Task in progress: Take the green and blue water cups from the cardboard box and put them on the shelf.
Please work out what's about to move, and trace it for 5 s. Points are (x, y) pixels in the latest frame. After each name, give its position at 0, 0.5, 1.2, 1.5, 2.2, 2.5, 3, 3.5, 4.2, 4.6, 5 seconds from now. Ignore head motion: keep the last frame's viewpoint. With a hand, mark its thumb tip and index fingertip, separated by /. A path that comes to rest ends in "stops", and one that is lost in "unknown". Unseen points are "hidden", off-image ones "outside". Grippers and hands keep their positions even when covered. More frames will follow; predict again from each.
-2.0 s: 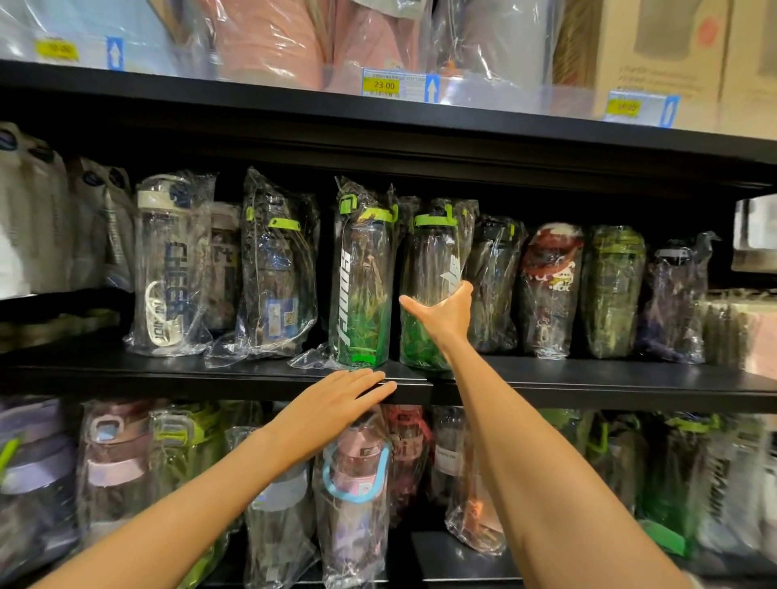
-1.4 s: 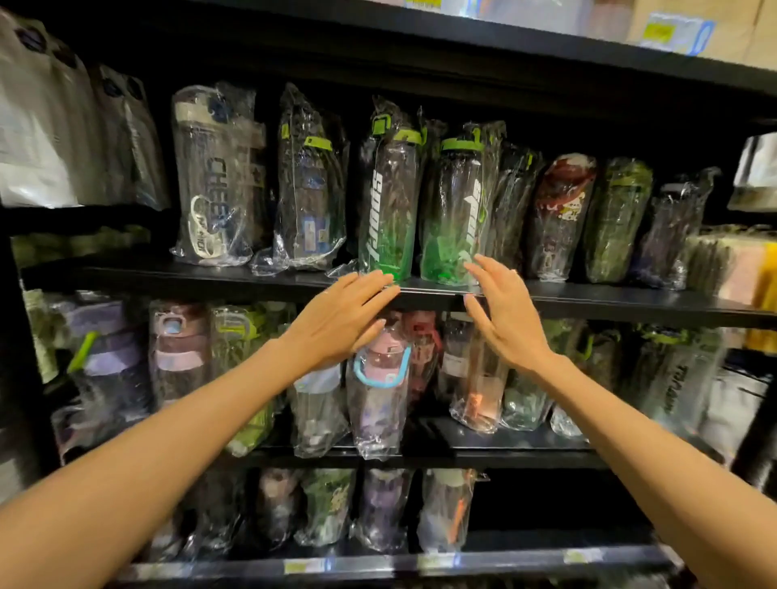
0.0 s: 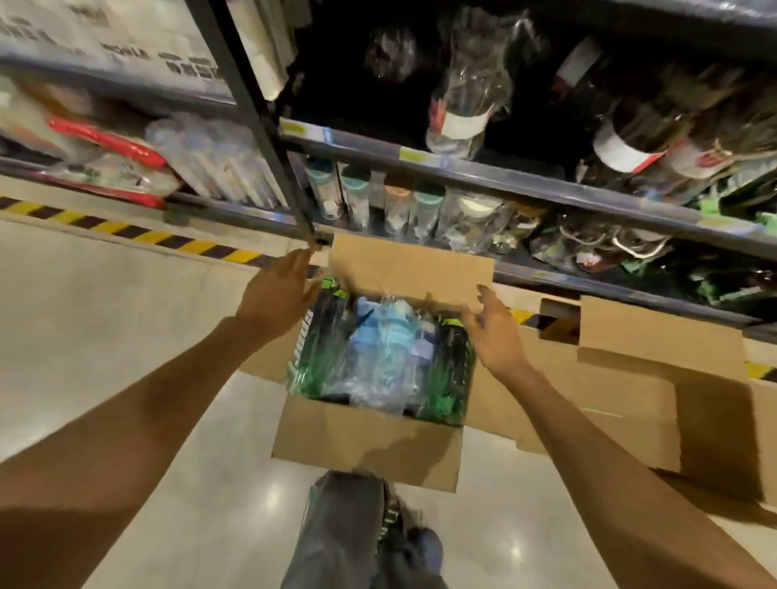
green sport bottle: (318, 340) (318, 333) (330, 335) (331, 337) (427, 322) hidden hidden hidden hidden hidden hidden
teal bottle with carry handle: (392, 350) (385, 342) (389, 343) (393, 346) (644, 316) hidden hidden hidden hidden hidden hidden
left hand: (320, 278)/(306, 253) (333, 334)/(302, 310) (349, 342)/(316, 323) (348, 342)/(317, 324) (489, 321)/(447, 269) unknown
right hand: (462, 304)/(479, 284) (367, 345)/(413, 339) (361, 354)/(411, 358) (366, 357)/(404, 360) (562, 352)/(585, 317) unknown

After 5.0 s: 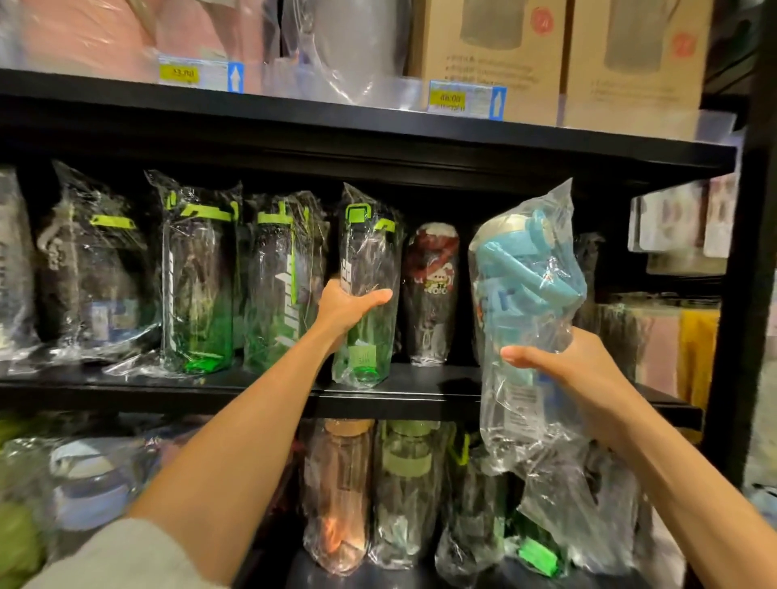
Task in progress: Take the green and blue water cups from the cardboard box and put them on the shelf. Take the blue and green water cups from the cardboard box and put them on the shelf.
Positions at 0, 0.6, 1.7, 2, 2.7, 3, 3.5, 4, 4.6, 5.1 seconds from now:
teal bottle with carry handle: (528, 334) (554, 351) (479, 284) (448, 302) (439, 304) stops
left hand: (392, 292)/(350, 283) (397, 298)/(363, 321) (328, 415)/(379, 390) (318, 420)/(378, 393) (321, 423)/(384, 386) (327, 413)/(383, 382) (318, 423)/(375, 396) (326, 448)/(360, 401) outside/(52, 504) outside
right hand: (499, 350)/(505, 320) (525, 372)/(527, 345) (448, 297)/(479, 282) (421, 319)/(464, 301) (410, 328)/(458, 307) (408, 330)/(457, 308) (407, 319)/(476, 300) (442, 318)/(491, 306) (253, 489)/(279, 444) outside

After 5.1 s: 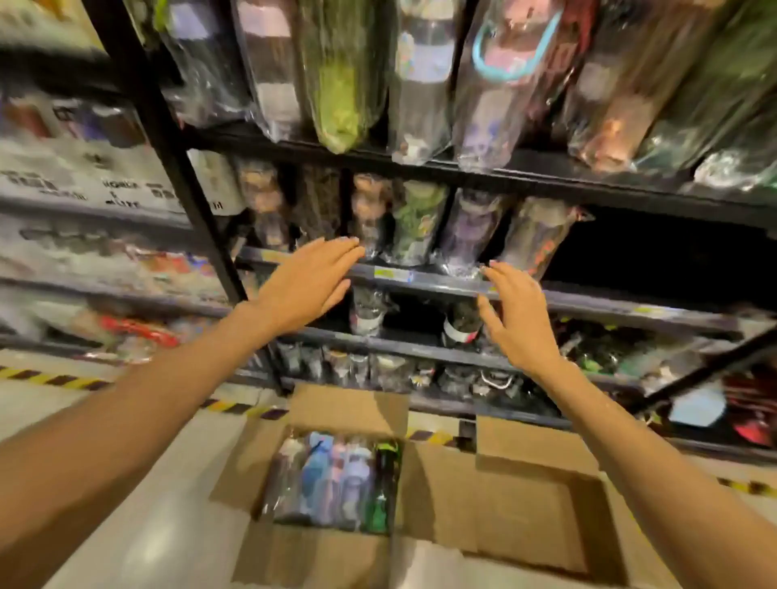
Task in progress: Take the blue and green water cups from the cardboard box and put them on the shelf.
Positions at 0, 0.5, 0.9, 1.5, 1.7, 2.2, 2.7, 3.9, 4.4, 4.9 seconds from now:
blue bottle with black strap: (314, 476) (314, 476) (314, 476) (314, 478) (315, 481) (315, 482) (320, 472) (390, 133) outside outside
green sport bottle: (382, 487) (382, 487) (382, 487) (379, 488) (378, 489) (376, 490) (374, 482) (623, 147) outside outside
left hand: (346, 280)/(355, 247) (293, 428)/(300, 410) (298, 472)/(292, 461) (324, 485)/(296, 467) (326, 489)/(296, 479) (332, 485)/(299, 486) (334, 476)/(318, 483) (422, 184)/(400, 137) outside unknown
right hand: (479, 297)/(483, 273) (405, 434)/(408, 415) (365, 481)/(385, 466) (362, 498)/(398, 482) (362, 501)/(392, 488) (361, 491)/(394, 493) (352, 481)/(377, 490) (566, 156)/(648, 118) outside outside

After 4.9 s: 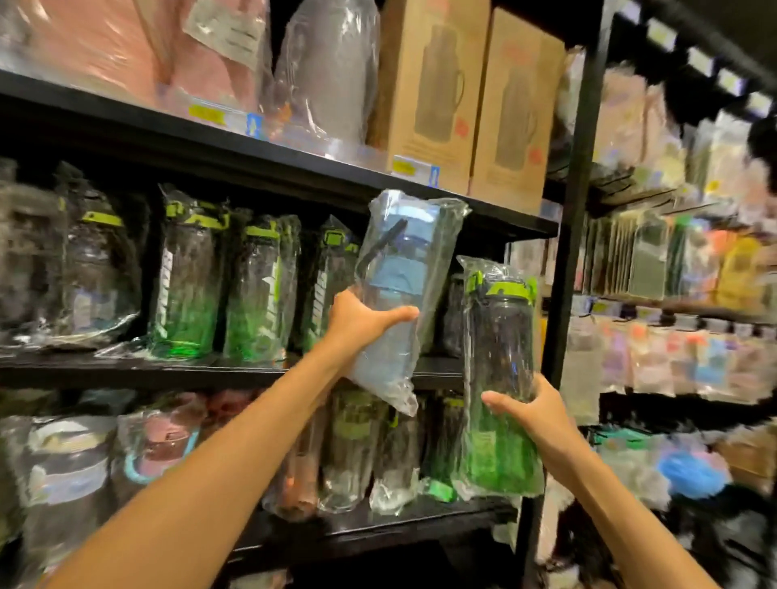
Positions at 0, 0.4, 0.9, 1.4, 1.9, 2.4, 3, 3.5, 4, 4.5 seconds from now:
blue bottle with black strap: (395, 295) (442, 295) (438, 311) stops
green sport bottle: (501, 383) (546, 353) (543, 354) (552, 368) (555, 364) (510, 304) (480, 312) stops
left hand: (422, 310)/(388, 295) (464, 308)/(419, 300) (458, 322)/(418, 313) (454, 324)/(412, 315) (455, 344)/(441, 318) (418, 391)/(449, 372) (418, 393)/(450, 374) (419, 396)/(449, 375) (421, 397)/(436, 373) (271, 482)/(273, 455)
right hand: (483, 394)/(511, 357) (528, 367)/(536, 342) (533, 368)/(535, 345) (539, 386)/(538, 367) (540, 375)/(538, 362) (492, 315)/(520, 301) (462, 320)/(491, 310) (458, 327)/(494, 311) (474, 373)/(475, 358) (365, 487)/(361, 458)

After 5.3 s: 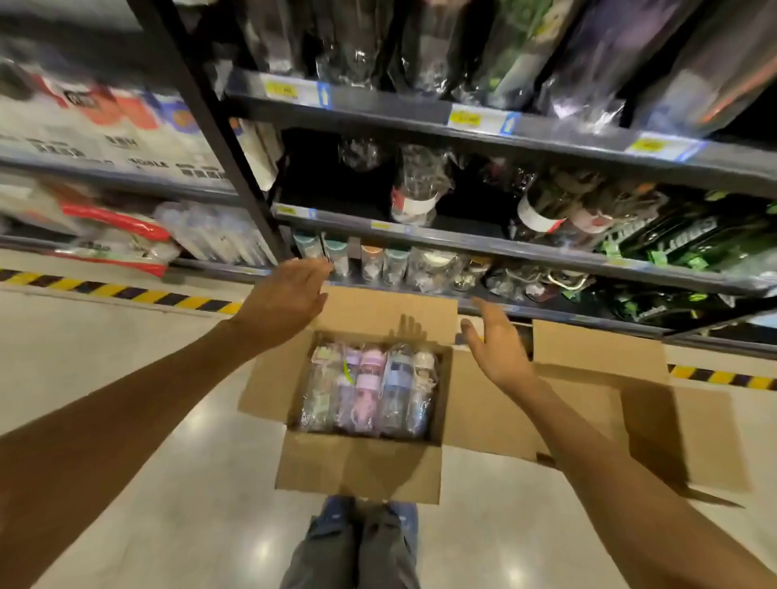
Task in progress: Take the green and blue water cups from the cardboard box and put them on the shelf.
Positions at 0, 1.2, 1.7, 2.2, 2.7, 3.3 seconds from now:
pale green bottle with pink loop: (321, 387) (321, 382) (333, 387) (303, 349) hidden hidden
clear bottle with lavender-blue band and strap: (396, 390) (396, 391) (403, 396) (441, 352) hidden hidden
left hand: (321, 290)/(320, 267) (343, 389)/(305, 379) (346, 385)/(314, 382) (323, 346)/(312, 340) unknown
right hand: (464, 320)/(474, 296) (377, 392)/(417, 390) (387, 394)/(402, 399) (423, 372)/(446, 347) unknown

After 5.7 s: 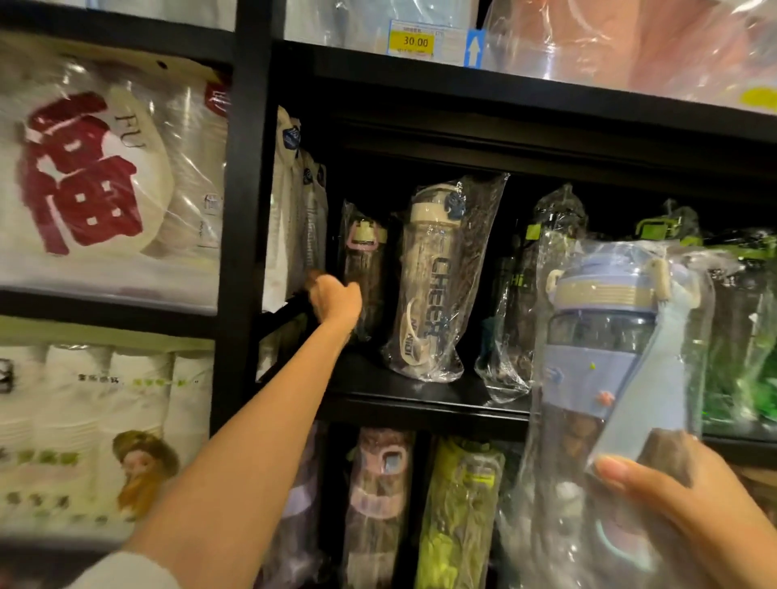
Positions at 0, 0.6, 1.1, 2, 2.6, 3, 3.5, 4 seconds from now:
clear bottle with lavender-blue band and strap: hidden (403, 293) (357, 255) (357, 286) (351, 286) stops

